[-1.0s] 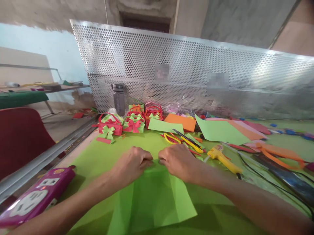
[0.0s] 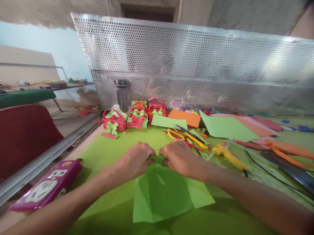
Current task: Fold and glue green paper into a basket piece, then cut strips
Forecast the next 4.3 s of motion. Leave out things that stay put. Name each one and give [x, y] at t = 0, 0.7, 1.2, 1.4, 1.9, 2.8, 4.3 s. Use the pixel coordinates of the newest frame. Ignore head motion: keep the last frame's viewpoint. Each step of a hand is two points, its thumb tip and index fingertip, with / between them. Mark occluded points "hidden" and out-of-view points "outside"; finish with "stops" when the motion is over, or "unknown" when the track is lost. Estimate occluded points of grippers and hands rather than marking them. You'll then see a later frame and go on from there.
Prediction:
creased green paper: [168, 191] [163, 186] [159, 183] [159, 180] [160, 181] [156, 179] [162, 180]
left hand: [148, 160]/[149, 167] [143, 158]/[145, 162] [148, 155]/[149, 158] [151, 154]/[152, 158] [152, 154]/[152, 157] [147, 150]/[152, 155] [150, 151]/[149, 155]
right hand: [166, 161]/[167, 161] [169, 157]/[170, 160] [169, 155]/[168, 156] [170, 153]/[170, 155] [170, 154]/[170, 157] [162, 148]/[166, 157] [173, 151]/[173, 157]

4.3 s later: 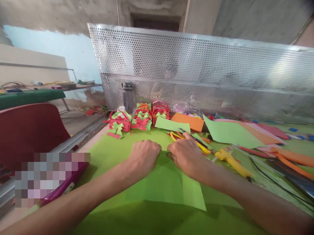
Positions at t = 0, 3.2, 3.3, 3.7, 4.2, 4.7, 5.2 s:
creased green paper: [164, 181] [161, 174] [162, 177] [161, 176] [167, 182] [162, 164] [157, 158]
right hand: [176, 153]/[175, 159] [167, 146]/[166, 152] [167, 147]/[165, 154] [168, 146]/[166, 153] [165, 149]/[165, 155] [173, 138]/[172, 145] [176, 133]/[175, 141]

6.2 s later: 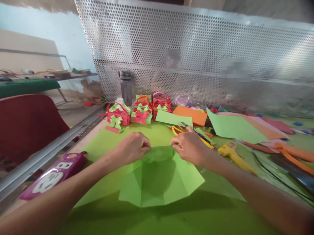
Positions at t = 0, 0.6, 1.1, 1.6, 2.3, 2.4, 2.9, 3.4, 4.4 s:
creased green paper: [159, 176] [161, 162] [163, 138] [172, 154] [159, 161] [159, 161] [157, 160] [164, 151] [158, 155]
left hand: [147, 148]/[148, 155] [143, 143]/[143, 150] [140, 143]/[149, 126] [154, 128]/[144, 110] [149, 135]/[143, 141] [148, 134]/[144, 141] [150, 135]/[150, 140] [167, 159]/[166, 160] [169, 209]/[163, 182]
right hand: [177, 144]/[177, 153] [172, 140]/[171, 135] [177, 126]/[184, 110] [176, 134]/[169, 126] [168, 139]/[165, 129] [170, 136]/[166, 124] [186, 178]/[173, 172] [172, 171]/[176, 174] [177, 173]/[177, 177]

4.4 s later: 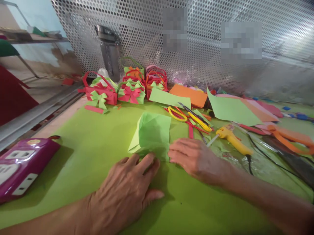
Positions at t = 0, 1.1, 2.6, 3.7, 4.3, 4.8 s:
left hand: [164, 195]/[157, 166] [158, 178]/[157, 169] [164, 192]/[155, 177] [166, 210]/[158, 176] [170, 226]/[156, 183] [168, 217]/[157, 180]
right hand: [173, 158]/[173, 161] [167, 156]/[167, 159] [164, 156]/[166, 162] [163, 158]/[166, 164] [168, 153]/[170, 159] [160, 158]/[165, 158]

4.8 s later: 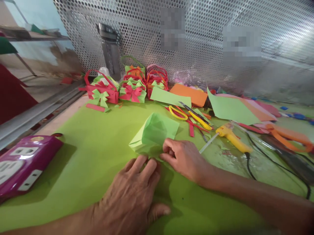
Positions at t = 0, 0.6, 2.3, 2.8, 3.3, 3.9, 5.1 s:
creased green paper: [154, 137] [153, 137] [165, 135] [162, 132] [162, 133] [157, 134] [163, 133]
left hand: [171, 212]/[159, 177] [168, 211]/[157, 179] [156, 164]/[154, 156] [131, 142]/[144, 139] [147, 154]/[151, 146] [158, 177]/[159, 169] [153, 151]/[150, 161]
right hand: [161, 156]/[167, 156] [164, 160]/[167, 157] [170, 181]/[155, 172] [195, 139]/[177, 134] [183, 142]/[175, 150] [161, 146]/[161, 129] [180, 151]/[174, 152]

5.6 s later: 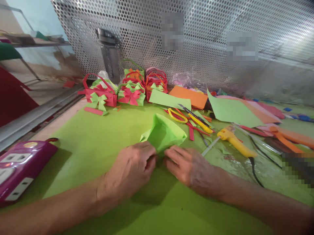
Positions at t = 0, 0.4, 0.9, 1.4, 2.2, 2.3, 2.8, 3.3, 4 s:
left hand: [151, 155]/[150, 164] [147, 154]/[154, 153] [151, 160]/[151, 169] [153, 162]/[153, 169] [154, 172]/[156, 171] [154, 173]/[155, 171] [154, 173]/[155, 172] [154, 170]/[154, 171] [151, 169]/[153, 174]
right hand: [173, 167]/[171, 169] [167, 166]/[167, 167] [170, 162]/[167, 168] [167, 161]/[167, 167] [169, 164]/[171, 171] [169, 165]/[170, 171] [174, 169]/[175, 173] [171, 167]/[174, 171] [171, 166]/[170, 170]

